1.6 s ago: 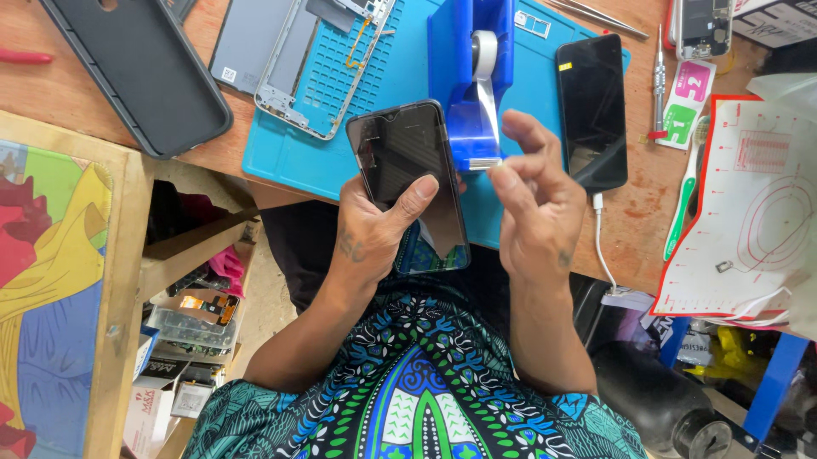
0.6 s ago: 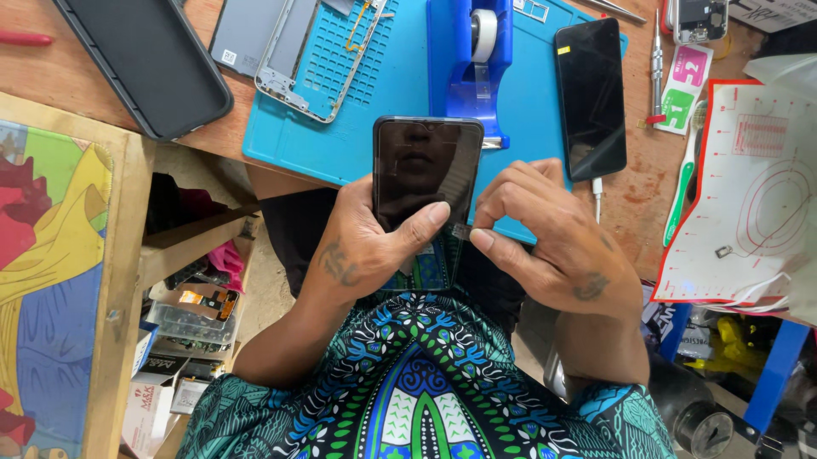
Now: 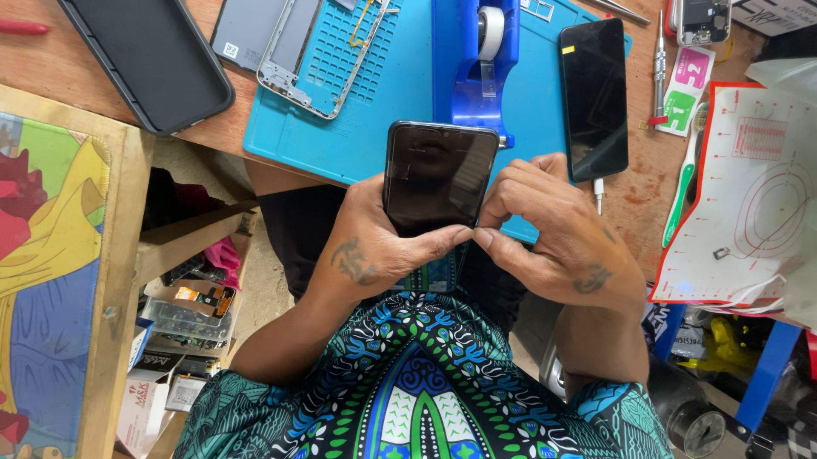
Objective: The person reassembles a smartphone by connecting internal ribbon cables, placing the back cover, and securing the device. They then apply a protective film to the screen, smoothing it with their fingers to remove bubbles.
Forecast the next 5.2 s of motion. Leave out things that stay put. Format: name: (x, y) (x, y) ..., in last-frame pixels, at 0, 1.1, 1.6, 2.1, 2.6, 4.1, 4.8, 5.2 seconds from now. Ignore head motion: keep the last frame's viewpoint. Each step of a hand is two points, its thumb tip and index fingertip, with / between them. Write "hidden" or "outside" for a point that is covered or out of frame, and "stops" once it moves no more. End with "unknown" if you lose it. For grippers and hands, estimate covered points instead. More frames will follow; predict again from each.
black smartphone with taped edges: (434, 201) (468, 235) (420, 171) (403, 129) (419, 124) (451, 150) (456, 160) (463, 165)
strip of clear tape: hidden hidden hidden hidden (511, 121) (461, 233) (468, 246) (475, 254)
left hand: (466, 235)/(459, 195) (486, 293)/(489, 229) (447, 188)/(437, 134) (433, 170)/(433, 128) (444, 158)/(441, 123) (448, 180)/(456, 160) (469, 212)/(458, 146) (486, 240)/(468, 151)
right hand: (478, 241)/(495, 230) (486, 261)/(509, 240) (487, 223)/(475, 207) (538, 150)/(532, 144) (513, 159)/(507, 157) (470, 236)/(493, 235) (469, 250)/(483, 239) (472, 261)/(491, 250)

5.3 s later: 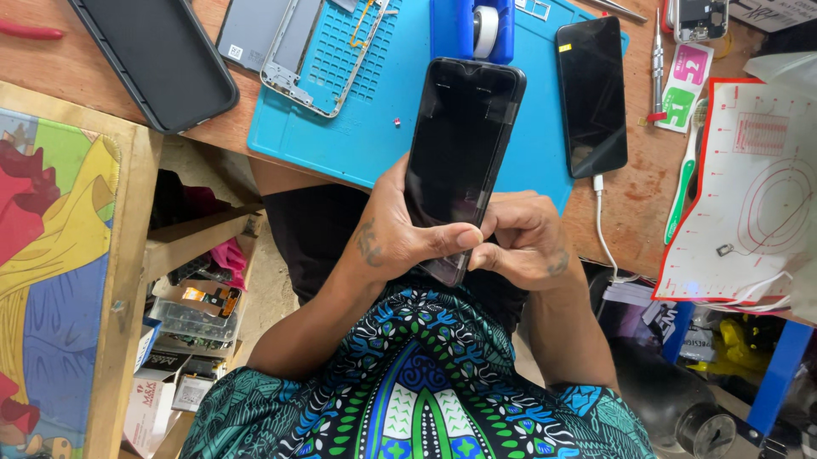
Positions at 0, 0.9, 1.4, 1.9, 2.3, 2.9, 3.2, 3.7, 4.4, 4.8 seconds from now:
black smartphone with taped edges: (457, 168) (462, 203) (447, 232) (426, 187) (424, 208) (437, 223) (430, 229) (429, 228) (458, 256) (419, 213)
strip of clear tape: hidden hidden hidden (496, 143) (518, 181) (475, 200) (477, 210) (477, 220) (496, 235) hidden
left hand: (479, 238)/(469, 159) (335, 228)/(411, 191) (459, 228)/(467, 209) (423, 159)/(437, 158) (432, 184)/(445, 184) (450, 217)/(457, 199) (449, 219)/(454, 199) (464, 223)/(455, 207) (472, 231)/(480, 219) (430, 198)/(436, 183)
right hand: (466, 260)/(482, 248) (534, 192)/(526, 186) (525, 158)/(515, 141) (496, 173)/(496, 170) (526, 186)/(528, 183) (479, 206)/(507, 203) (480, 214)/(500, 202) (472, 229)/(485, 212) (483, 211)/(489, 206) (478, 236)/(477, 217)

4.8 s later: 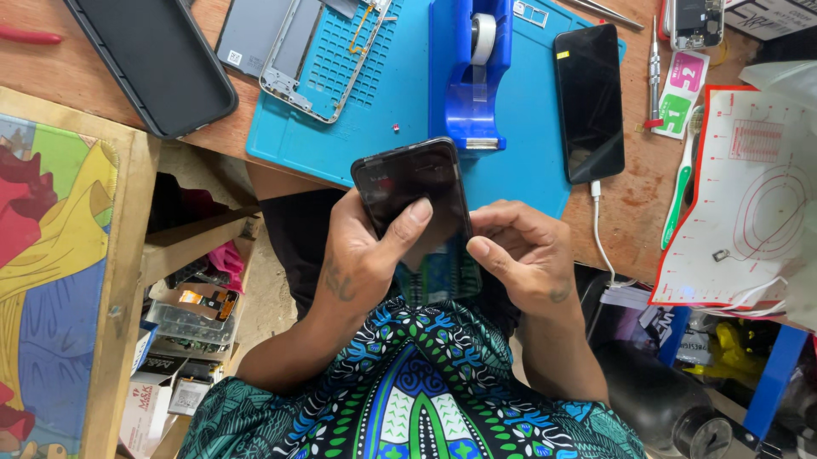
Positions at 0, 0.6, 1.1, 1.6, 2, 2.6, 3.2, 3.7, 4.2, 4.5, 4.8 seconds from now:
black smartphone with taped edges: (419, 219) (431, 224) (408, 204) (441, 230) (426, 209) (432, 226) (426, 237) (428, 248) (439, 244) (448, 244) (413, 219)
left hand: (430, 206)/(436, 190) (449, 221)/(449, 209) (419, 192)/(436, 160) (455, 220)/(467, 206) (440, 202)/(454, 171) (446, 212)/(447, 183) (442, 226)/(439, 198) (445, 239)/(446, 223) (456, 227)/(459, 204) (466, 231)/(466, 213) (431, 209)/(434, 186)
right hand: (477, 242)/(476, 223) (483, 204)/(498, 228) (490, 256)/(478, 221) (532, 193)/(501, 211) (489, 310)/(484, 263) (538, 244)/(549, 229) (473, 296)/(468, 284) (440, 329)/(477, 229) (504, 265)/(510, 252) (499, 202)/(494, 214) (494, 223)/(493, 180)

